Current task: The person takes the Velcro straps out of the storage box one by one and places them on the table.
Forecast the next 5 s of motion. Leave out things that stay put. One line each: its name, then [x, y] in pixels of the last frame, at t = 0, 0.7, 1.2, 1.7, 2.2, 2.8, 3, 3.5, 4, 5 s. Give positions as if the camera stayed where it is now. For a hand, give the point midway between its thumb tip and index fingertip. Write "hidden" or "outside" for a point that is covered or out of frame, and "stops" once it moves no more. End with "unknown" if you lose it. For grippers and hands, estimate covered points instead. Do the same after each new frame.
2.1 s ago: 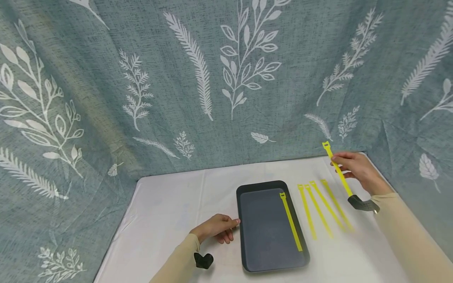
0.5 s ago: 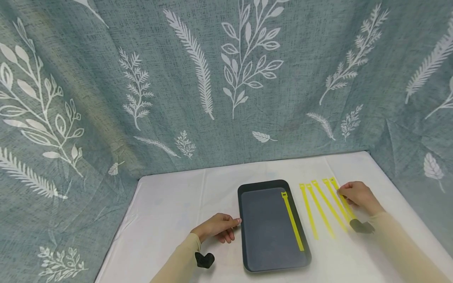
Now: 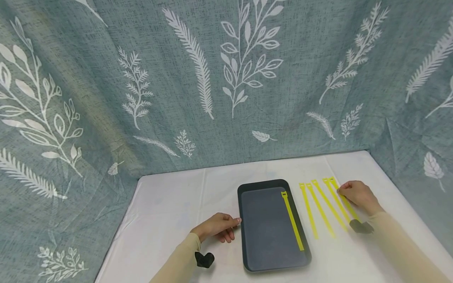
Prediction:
right hand: [329, 191] [328, 190] [328, 189] [319, 180] [303, 174] [286, 177] [281, 181] [270, 192] [262, 199] [262, 200]

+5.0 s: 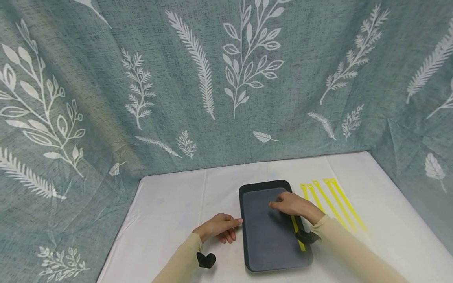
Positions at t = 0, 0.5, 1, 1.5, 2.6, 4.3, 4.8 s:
yellow Velcro strap: [294, 222] [294, 222] [288, 225] [288, 234] [284, 233] [279, 204] [290, 191]
right hand: [263, 200] [265, 201] [261, 200] [262, 209] [262, 214] [260, 181] [270, 171]

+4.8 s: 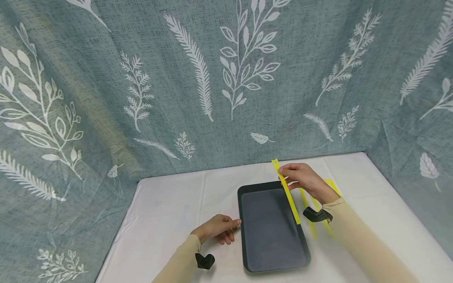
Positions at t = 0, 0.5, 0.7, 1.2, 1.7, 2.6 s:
yellow Velcro strap: [287, 191] [301, 185] [310, 182] [328, 181] [344, 182] hidden
right hand: [268, 171] [282, 165] [289, 163] [305, 163] [321, 163] unknown

